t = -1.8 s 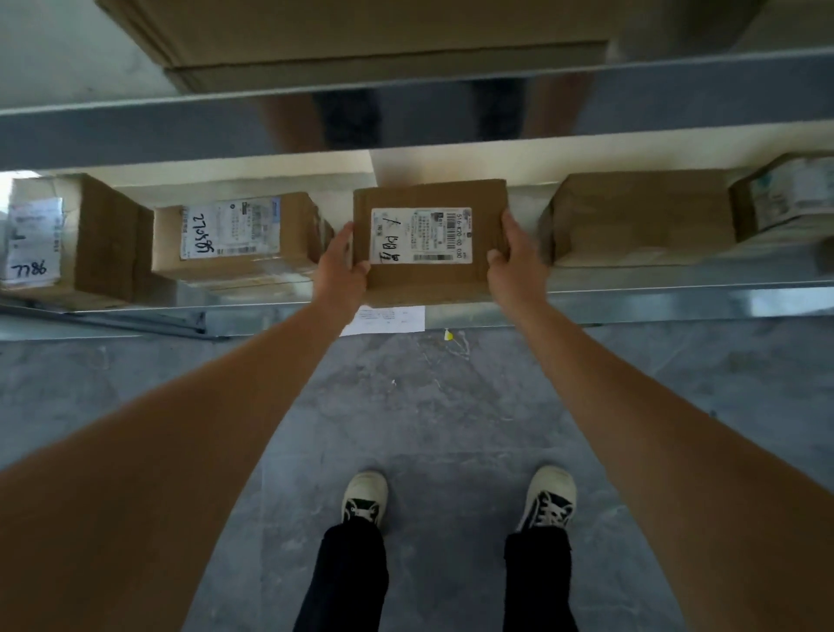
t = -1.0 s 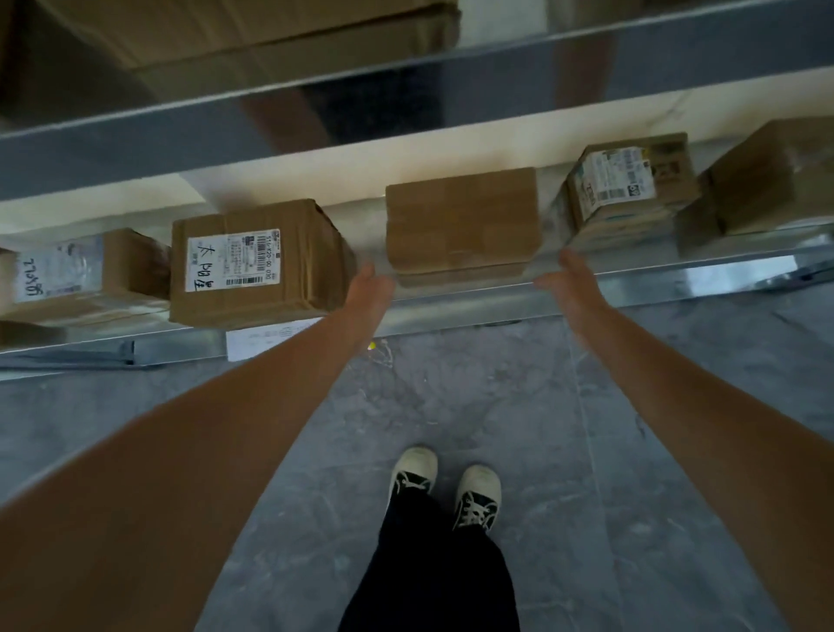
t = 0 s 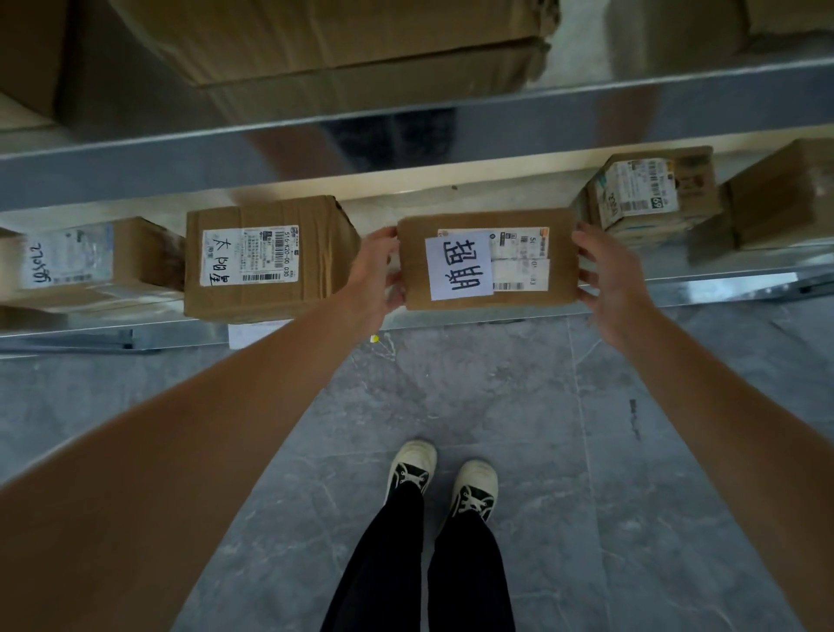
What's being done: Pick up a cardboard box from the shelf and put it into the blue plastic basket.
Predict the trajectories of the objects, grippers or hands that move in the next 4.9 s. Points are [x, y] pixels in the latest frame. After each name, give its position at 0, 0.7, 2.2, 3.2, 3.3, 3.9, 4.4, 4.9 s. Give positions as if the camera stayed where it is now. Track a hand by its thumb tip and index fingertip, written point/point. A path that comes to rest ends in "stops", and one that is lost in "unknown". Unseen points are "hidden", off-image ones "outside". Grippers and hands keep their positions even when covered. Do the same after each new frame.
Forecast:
long cardboard box with bluish handwritten note: [489, 259] [627, 373] hidden hidden hidden hidden hidden hidden
left hand: [403, 246]/[409, 234] [560, 385]/[491, 289] unknown
right hand: [569, 234]/[566, 233] [808, 361]/[831, 335] unknown

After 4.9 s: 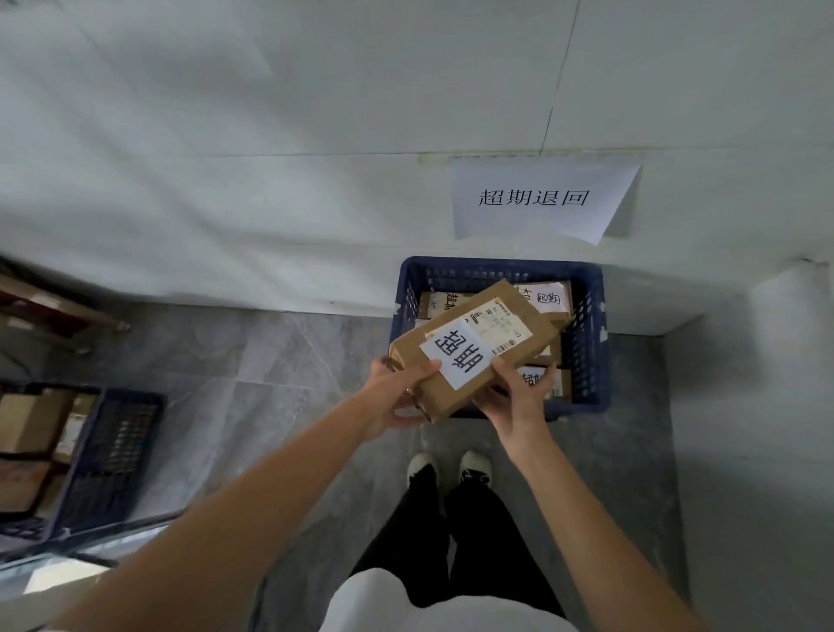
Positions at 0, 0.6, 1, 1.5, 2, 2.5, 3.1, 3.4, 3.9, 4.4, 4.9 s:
long cardboard box with bluish handwritten note: [474, 348] [466, 320] [465, 304] [468, 302] [470, 301] [464, 302] [464, 302] [464, 302] hidden hidden hidden
left hand: [443, 364]/[401, 352] [436, 309]/[412, 306] [431, 307]/[425, 302] [429, 305]/[437, 299] [435, 295]/[434, 290] [422, 262]/[406, 249] [296, 268]/[265, 241] [41, 396]/outside outside outside outside
right hand: [483, 363]/[542, 354] [507, 334]/[510, 336] [496, 323]/[499, 312] [499, 325]/[504, 321] [496, 320]/[511, 320] [471, 258]/[484, 239] [353, 230]/[345, 195] [147, 299]/[121, 257] outside outside outside

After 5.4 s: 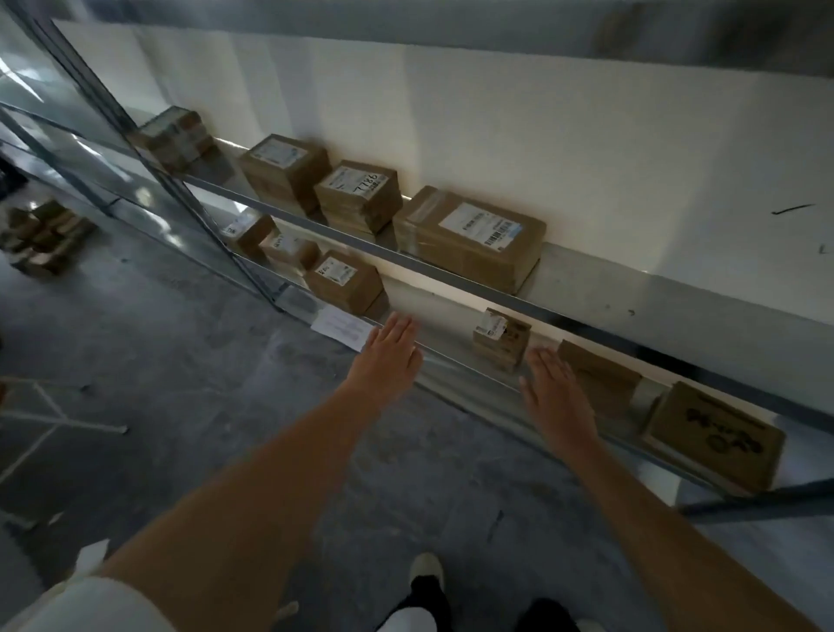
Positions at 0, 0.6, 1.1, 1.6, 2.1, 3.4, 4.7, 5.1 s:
small cardboard box with white and yellow label: [500, 335] [500, 335] [500, 335] [500, 335] [501, 333] [481, 333] stops
taped cardboard box marked 7786: [602, 377] [602, 377] [602, 377] [602, 377] [602, 377] [602, 377] [581, 386] [572, 390]
left hand: [416, 345]/[413, 313] [425, 308]/[426, 286] [432, 339]/[434, 326] [455, 338]/[459, 343] [474, 334]/[483, 336] [464, 329]/[462, 309] [544, 348]/[546, 348] [541, 357]/[543, 361]
right hand: [523, 375]/[532, 344] [500, 343]/[516, 323] [483, 369]/[502, 361] [500, 363]/[520, 365] [512, 339]/[509, 338] [498, 347]/[510, 345] [640, 398]/[622, 400] [622, 401]/[619, 401]

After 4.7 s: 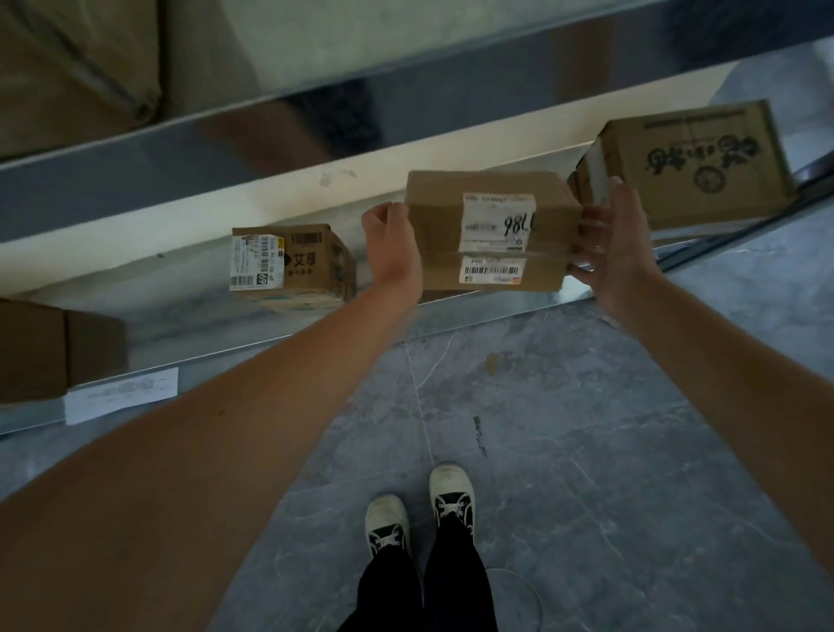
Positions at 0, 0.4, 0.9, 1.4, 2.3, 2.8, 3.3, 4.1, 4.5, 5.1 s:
taped cardboard box marked 7786: [493, 231] [486, 248] [424, 230] [406, 232] stops
cardboard box with black printed logo and white note: [691, 167] [691, 167] [691, 167] [667, 179] [591, 198] [580, 227] [571, 269] [656, 292] [803, 336] outside
left hand: [399, 214]/[402, 211] [406, 233]/[416, 239] [392, 244]/[353, 224] [554, 221]/[524, 175] [627, 201]/[629, 196] [557, 169]/[581, 179] [582, 169]/[626, 181] [702, 200]/[720, 222] outside unknown
right hand: [601, 183]/[567, 208] [576, 210]/[567, 213] [475, 199]/[509, 189] [718, 189]/[755, 180] [751, 214]/[750, 217] [799, 195]/[771, 199] [808, 223]/[767, 233] outside outside unknown

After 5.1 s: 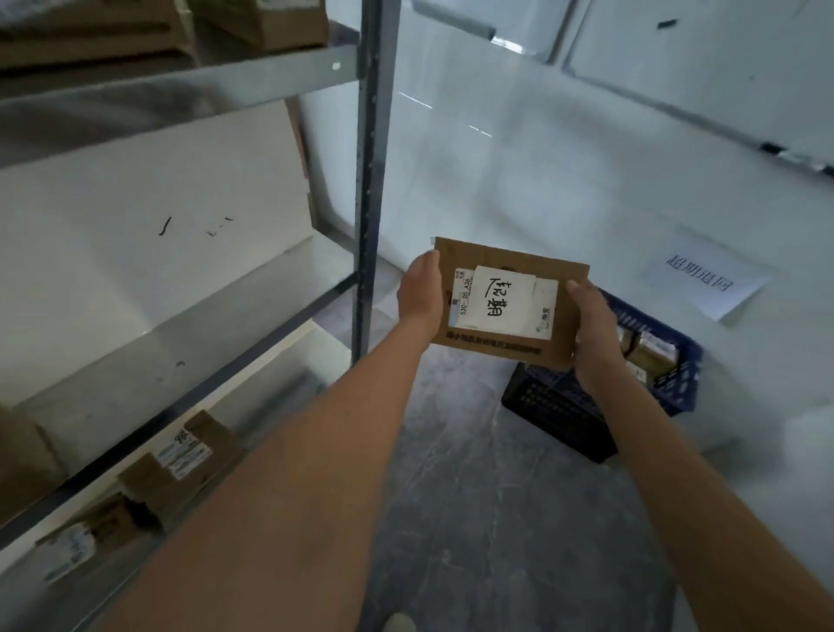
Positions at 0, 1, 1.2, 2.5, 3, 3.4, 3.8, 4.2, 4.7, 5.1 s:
cardboard box with black printed logo and white note: [506, 302] outside outside outside outside outside outside [803, 275] [705, 331] [664, 356]
left hand: [431, 255]/[449, 275] [786, 179]/[729, 206] [782, 139]/[764, 172] outside [826, 170]/[802, 168] [821, 175]/[806, 189] [797, 194]/[790, 212] [759, 242]/[760, 257] [677, 311]/[675, 314] [636, 336]/[632, 338]
right hand: [568, 283]/[560, 276] outside outside outside outside outside outside outside/[832, 303] [737, 346]/[717, 357] [688, 373]/[678, 376]

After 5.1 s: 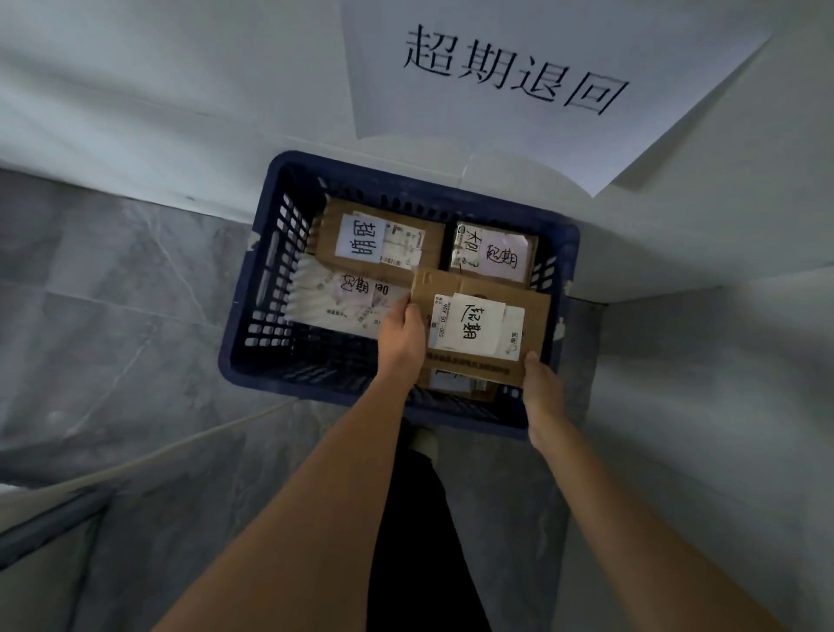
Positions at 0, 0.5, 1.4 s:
cardboard box with black printed logo and white note: [478, 327] [470, 346] [476, 336]
left hand: [408, 307]/[412, 296] [412, 330]/[410, 316] [448, 319]/[424, 288]
right hand: [531, 351]/[512, 358] [521, 369]/[516, 360] [528, 336]/[535, 331]

